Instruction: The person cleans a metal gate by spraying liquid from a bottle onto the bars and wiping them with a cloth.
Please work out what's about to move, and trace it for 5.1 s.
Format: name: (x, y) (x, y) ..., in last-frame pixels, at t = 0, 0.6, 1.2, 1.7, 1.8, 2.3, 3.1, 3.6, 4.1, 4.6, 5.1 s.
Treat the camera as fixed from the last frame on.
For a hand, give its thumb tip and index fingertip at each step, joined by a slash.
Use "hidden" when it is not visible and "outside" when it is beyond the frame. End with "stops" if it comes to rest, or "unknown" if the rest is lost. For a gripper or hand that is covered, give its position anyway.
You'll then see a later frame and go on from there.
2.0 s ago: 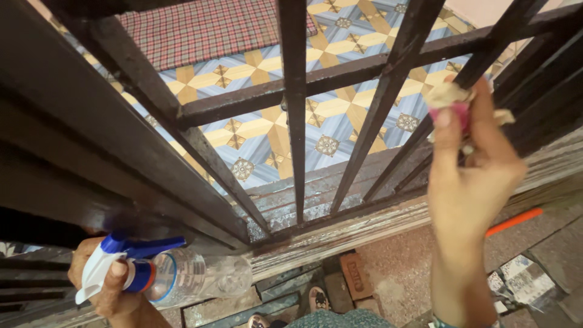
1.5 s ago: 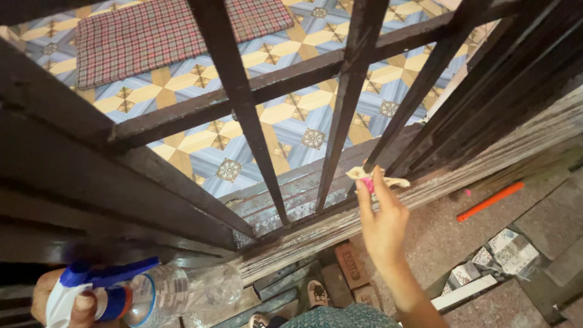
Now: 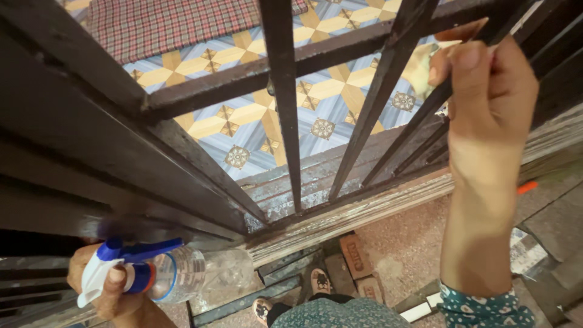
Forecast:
clear spray bottle with white and blue trigger: (166, 276) (166, 274) (174, 287) (340, 252) (349, 242) (351, 191) (365, 188) (354, 203) (347, 206) stops
small beige and pink cloth: (424, 73) (409, 121) (381, 158) (433, 98) (436, 77) (397, 107) (464, 106) (515, 106) (453, 92) (420, 140) (394, 171)
left hand: (116, 271)/(119, 252) (117, 268)/(118, 252) (145, 285)/(131, 276) (384, 242)/(367, 213) (396, 227)/(378, 200) (397, 174)/(384, 152) (416, 168)/(406, 148) (403, 182)/(392, 161) (388, 183)/(374, 160) stops
right hand: (474, 49)/(447, 55) (401, 105)/(400, 96) (377, 149)/(377, 139) (426, 81)/(440, 60) (435, 59)/(443, 36) (390, 92)/(384, 93) (366, 185)/(368, 172) (528, 110)/(536, 72) (455, 76)/(448, 79) (414, 128)/(410, 126) (384, 170)/(396, 158)

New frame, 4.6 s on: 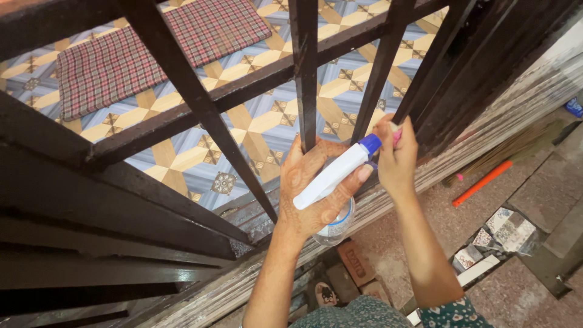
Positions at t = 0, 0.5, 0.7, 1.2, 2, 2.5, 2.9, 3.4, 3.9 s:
small beige and pink cloth: (392, 134) (375, 168) (376, 165) (439, 46) (388, 125) (372, 165) (389, 168) (477, 29) (427, 94)
right hand: (385, 125)/(381, 123) (366, 169)/(374, 156) (369, 162)/(374, 153) (442, 27)/(443, 3) (385, 121)/(381, 113) (368, 161)/(370, 154) (393, 164)/(388, 154) (527, 11)/(485, 19) (454, 70)/(436, 81)

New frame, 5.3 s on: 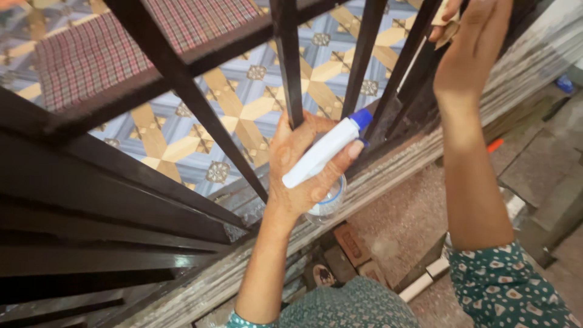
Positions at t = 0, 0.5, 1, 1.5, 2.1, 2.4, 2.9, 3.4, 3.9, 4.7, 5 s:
clear spray bottle with white and blue trigger: (325, 176) (323, 173) (324, 175) (325, 176) (324, 175) (316, 177) (309, 174) (316, 170) (315, 172) (319, 178) (318, 178)
small beige and pink cloth: (446, 27) (419, 48) (398, 92) (390, 122) (388, 127) (388, 118) (402, 85) (423, 39) (393, 98) (409, 163) (407, 144)
left hand: (359, 147)/(341, 131) (355, 141)/(335, 129) (359, 143)/(336, 128) (358, 148)/(340, 130) (358, 146)/(341, 129) (344, 149)/(323, 135) (333, 144)/(312, 135) (344, 134)/(327, 123) (344, 138)/(328, 126) (351, 152)/(335, 131) (349, 153)/(333, 133)
right hand: outside (454, 27)/(437, 38) (421, 78)/(405, 77) (387, 118)/(387, 115) (386, 123)/(390, 113) (385, 113)/(391, 97) unknown

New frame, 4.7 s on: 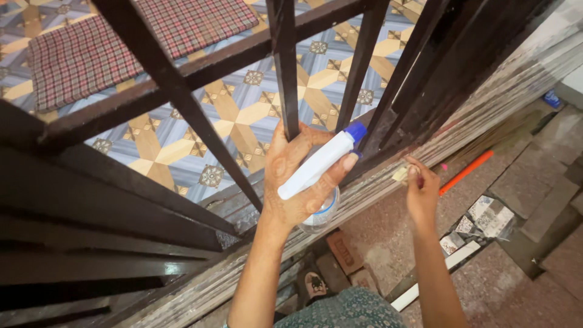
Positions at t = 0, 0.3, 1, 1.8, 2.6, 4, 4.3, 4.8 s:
clear spray bottle with white and blue trigger: (321, 187) (319, 187) (325, 190) (323, 189) (335, 197) (323, 196) (332, 193) (337, 190)
small beige and pink cloth: (405, 174) (404, 155) (358, 189) (405, 152) hidden (390, 139) (400, 142) (368, 106)
left hand: (353, 162)/(338, 142) (350, 164)/(336, 143) (363, 165)/(350, 147) (362, 167)/(347, 147) (382, 183)/(363, 158) (350, 174)/(334, 158) (362, 172)/(347, 158) (375, 170)/(357, 154)
right hand: (411, 166)/(411, 156) (403, 151)/(413, 149) (332, 212)/(328, 198) (387, 154)/(389, 150) (355, 214)/(353, 210) (394, 142)/(400, 128) (400, 156)/(406, 132) (384, 105)/(370, 89)

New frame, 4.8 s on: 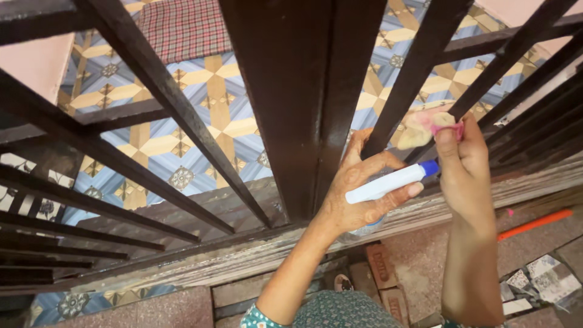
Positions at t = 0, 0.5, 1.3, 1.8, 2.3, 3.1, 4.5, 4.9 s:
clear spray bottle with white and blue trigger: (372, 202) (373, 201) (379, 198) (380, 195) (385, 194) (370, 210) (343, 234) (293, 275)
small beige and pink cloth: (428, 126) (405, 150) (424, 125) (437, 108) (415, 144) hidden hidden (379, 224)
left hand: (417, 193)/(403, 172) (419, 188)/(406, 166) (422, 189)/(408, 170) (421, 190)/(405, 171) (426, 190)/(412, 171) (415, 208)/(404, 185) (367, 231)/(366, 210) (308, 276)/(305, 253)
right hand: (446, 129)/(435, 109) (413, 181)/(403, 151) (394, 185)/(391, 171) (461, 116)/(454, 121) (425, 166)/(419, 158) (372, 217)/(374, 202) (355, 238)/(353, 227) (370, 250)/(372, 226)

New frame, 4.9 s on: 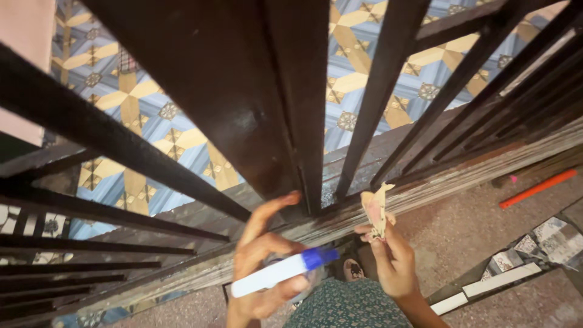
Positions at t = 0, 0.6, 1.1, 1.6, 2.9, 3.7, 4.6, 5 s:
clear spray bottle with white and blue trigger: (287, 281) (269, 254) (310, 217) (316, 218) (299, 218) (293, 224) (317, 212) (332, 202)
small beige and pink cloth: (377, 210) (352, 183) (379, 189) (430, 149) (383, 172) (384, 152) (426, 113) (438, 109)
left hand: (302, 282)/(298, 255) (260, 241)/(257, 225) (306, 195)/(300, 181) (319, 202)/(313, 190) (321, 203)/(315, 185) (316, 209)/(310, 191) (336, 194)/(325, 179) (347, 189)/(334, 174)
right hand: (370, 237)/(370, 213) (343, 206)/(330, 182) (373, 217)/(356, 195) (427, 164)/(431, 152) (364, 182)/(357, 179) (363, 154)/(356, 155) (412, 115)/(411, 118) (409, 117)/(407, 119)

